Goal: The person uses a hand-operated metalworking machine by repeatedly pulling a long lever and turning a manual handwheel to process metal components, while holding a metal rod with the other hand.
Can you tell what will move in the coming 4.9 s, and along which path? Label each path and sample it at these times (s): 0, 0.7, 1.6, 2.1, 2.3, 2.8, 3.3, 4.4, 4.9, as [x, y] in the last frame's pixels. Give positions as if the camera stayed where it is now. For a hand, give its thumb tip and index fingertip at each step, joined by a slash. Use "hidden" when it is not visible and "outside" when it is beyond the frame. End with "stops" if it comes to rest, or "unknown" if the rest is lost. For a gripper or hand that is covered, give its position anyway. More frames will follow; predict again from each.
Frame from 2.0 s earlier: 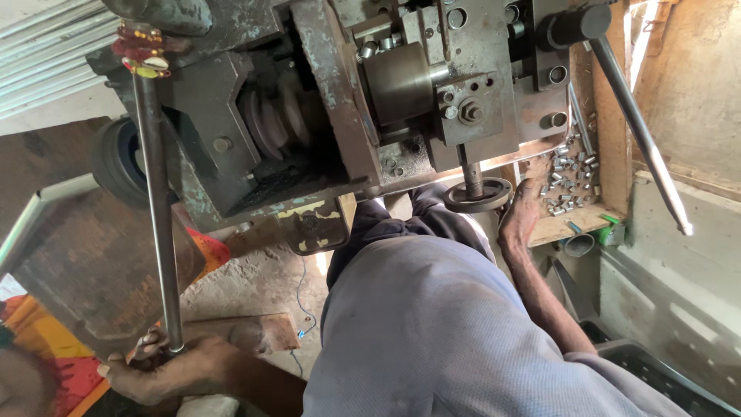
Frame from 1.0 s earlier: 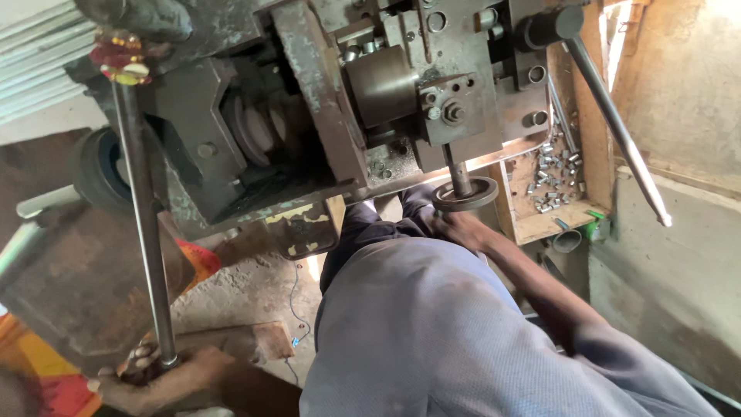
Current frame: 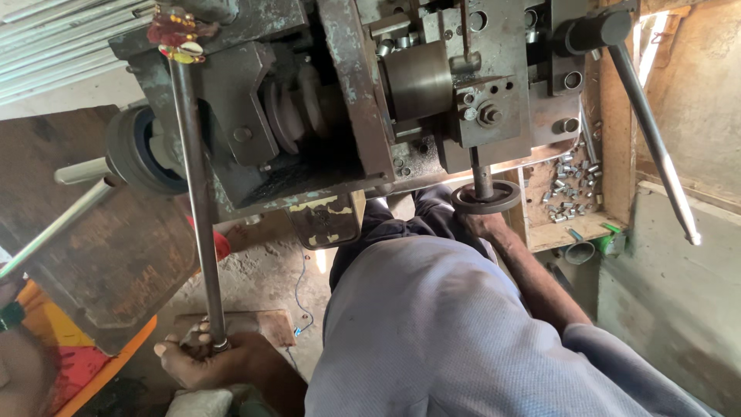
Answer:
long steel lever with red thread: [199, 203] [188, 205] [191, 204] [190, 208] [190, 210] [191, 211] [174, 208] stops
left hand: [193, 334]/[163, 351] [191, 324]/[156, 353] [197, 323]/[164, 347] [195, 323]/[156, 353] [191, 328]/[156, 355] [185, 327]/[147, 357] [163, 316]/[117, 353] [162, 326]/[125, 352] [154, 329]/[122, 357]
right hand: [459, 206]/[456, 200] [459, 210]/[458, 204] [456, 205]/[452, 196] [457, 204]/[457, 198] [458, 206]/[455, 196] [457, 206]/[454, 196] [501, 209]/[491, 217] [541, 187]/[518, 214] [476, 206]/[475, 223]

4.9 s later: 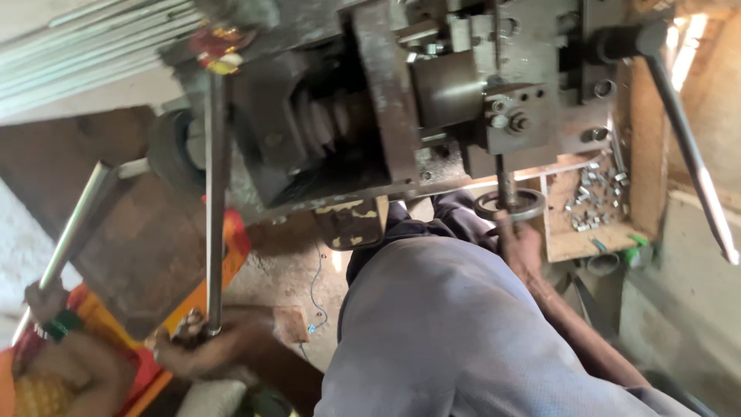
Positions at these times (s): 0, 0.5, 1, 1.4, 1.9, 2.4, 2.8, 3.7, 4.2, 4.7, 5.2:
long steel lever with red thread: [215, 203] [234, 184] [234, 213] [228, 207] [237, 207] [217, 209] [218, 207] [210, 213] [237, 184] [220, 210] [217, 204]
left hand: [188, 318]/[159, 343] [161, 332]/[172, 319] [219, 337]/[186, 357] [208, 323]/[176, 346] [217, 320]/[186, 346] [205, 311]/[157, 347] [207, 315]/[165, 348] [187, 332]/[155, 355] [190, 315]/[165, 316] [211, 329]/[170, 359] [191, 319]/[157, 347]
right hand: [502, 215]/[499, 232] [503, 232]/[497, 221] [481, 221]/[474, 210] [482, 221]/[479, 211] [483, 224]/[478, 212] [525, 223]/[515, 221] [533, 218]/[514, 237] [561, 196]/[539, 227] [537, 219]/[532, 222] [501, 215]/[486, 206] [500, 216]/[493, 221]

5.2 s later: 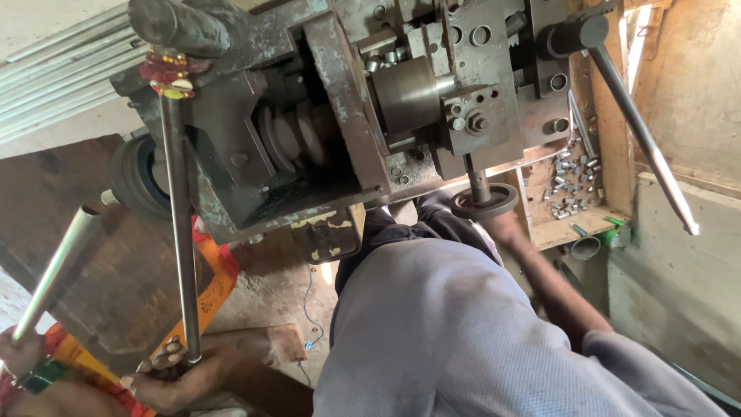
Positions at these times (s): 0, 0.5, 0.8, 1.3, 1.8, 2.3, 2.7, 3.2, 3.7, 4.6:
left hand: [166, 346]/[131, 380] [175, 348]/[139, 383] [178, 353]/[143, 383] [169, 351]/[138, 381] [182, 348]/[148, 379] [169, 349]/[132, 378] [169, 345]/[133, 373] [169, 346]/[137, 373] [174, 344]/[139, 372] [163, 354]/[132, 380]
right hand: [472, 205]/[467, 211] [533, 186]/[513, 214] [536, 183]/[523, 216] [467, 204]/[466, 202] [477, 208]/[462, 206] [495, 210]/[482, 208] [511, 195]/[499, 215] [538, 179]/[521, 213] [488, 202]/[491, 209] [495, 210]/[488, 210]

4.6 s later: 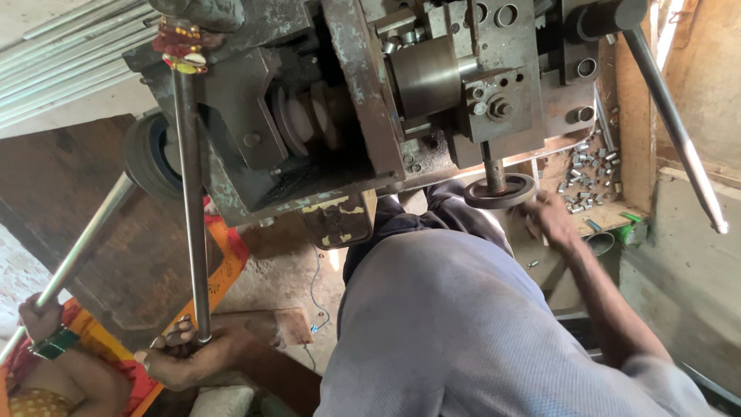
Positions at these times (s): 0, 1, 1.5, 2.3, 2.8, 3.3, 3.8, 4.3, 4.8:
left hand: [173, 331]/[143, 356] [176, 333]/[146, 360] [178, 333]/[144, 361] [174, 329]/[140, 358] [182, 329]/[146, 356] [182, 327]/[147, 357] [187, 325]/[152, 352] [187, 335]/[154, 361] [180, 328]/[149, 354]
right hand: [509, 204]/[502, 204] [556, 173]/[534, 207] [496, 194]/[496, 197] [494, 215]/[485, 210] [510, 196]/[495, 213] [557, 174]/[533, 206] [474, 197]/[476, 194] [482, 199]/[480, 197] [516, 202]/[508, 193]

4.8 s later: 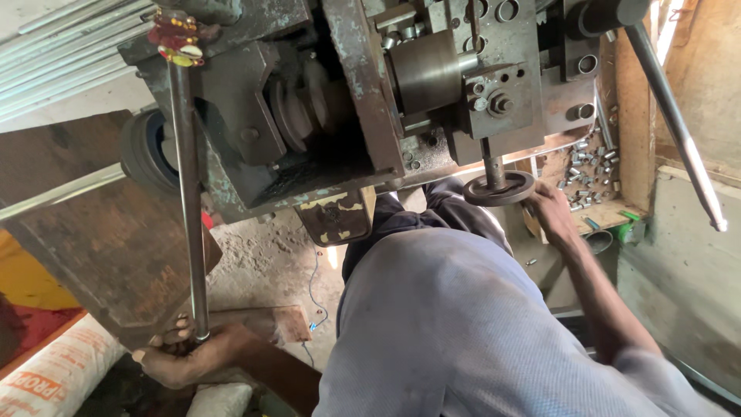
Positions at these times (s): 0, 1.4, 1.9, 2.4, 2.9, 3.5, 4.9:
left hand: [176, 324]/[145, 350] [184, 326]/[153, 346] [189, 336]/[155, 352] [181, 316]/[146, 344] [174, 323]/[169, 336] [180, 320]/[143, 349] [180, 319]/[144, 350]
right hand: [516, 200]/[509, 191] [470, 196]/[468, 204] [476, 203]/[470, 199] [507, 210]/[495, 197] [536, 182]/[516, 206] [553, 174]/[530, 208] [492, 194]/[485, 191]

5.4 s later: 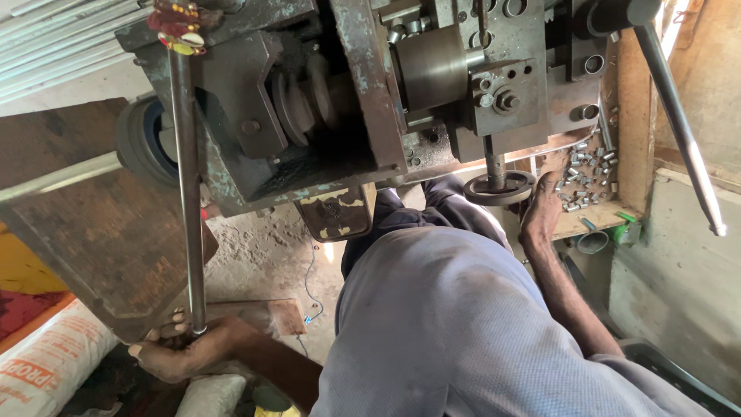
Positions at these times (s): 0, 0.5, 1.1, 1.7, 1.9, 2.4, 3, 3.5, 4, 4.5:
left hand: [177, 316]/[141, 350] [179, 318]/[143, 348] [187, 318]/[151, 349] [174, 320]/[140, 349] [174, 318]/[140, 350] [170, 322]/[136, 350] [179, 318]/[147, 347] [188, 316]/[155, 347] [175, 318]/[146, 342] [170, 330]/[140, 352]
right hand: [555, 174]/[531, 203] [527, 182]/[511, 204] [479, 209]/[471, 210] [515, 198]/[507, 188] [475, 202]/[472, 202] [560, 171]/[526, 196] [477, 195]/[475, 213] [481, 206]/[475, 209] [495, 210]/[490, 201] [530, 186]/[513, 203]

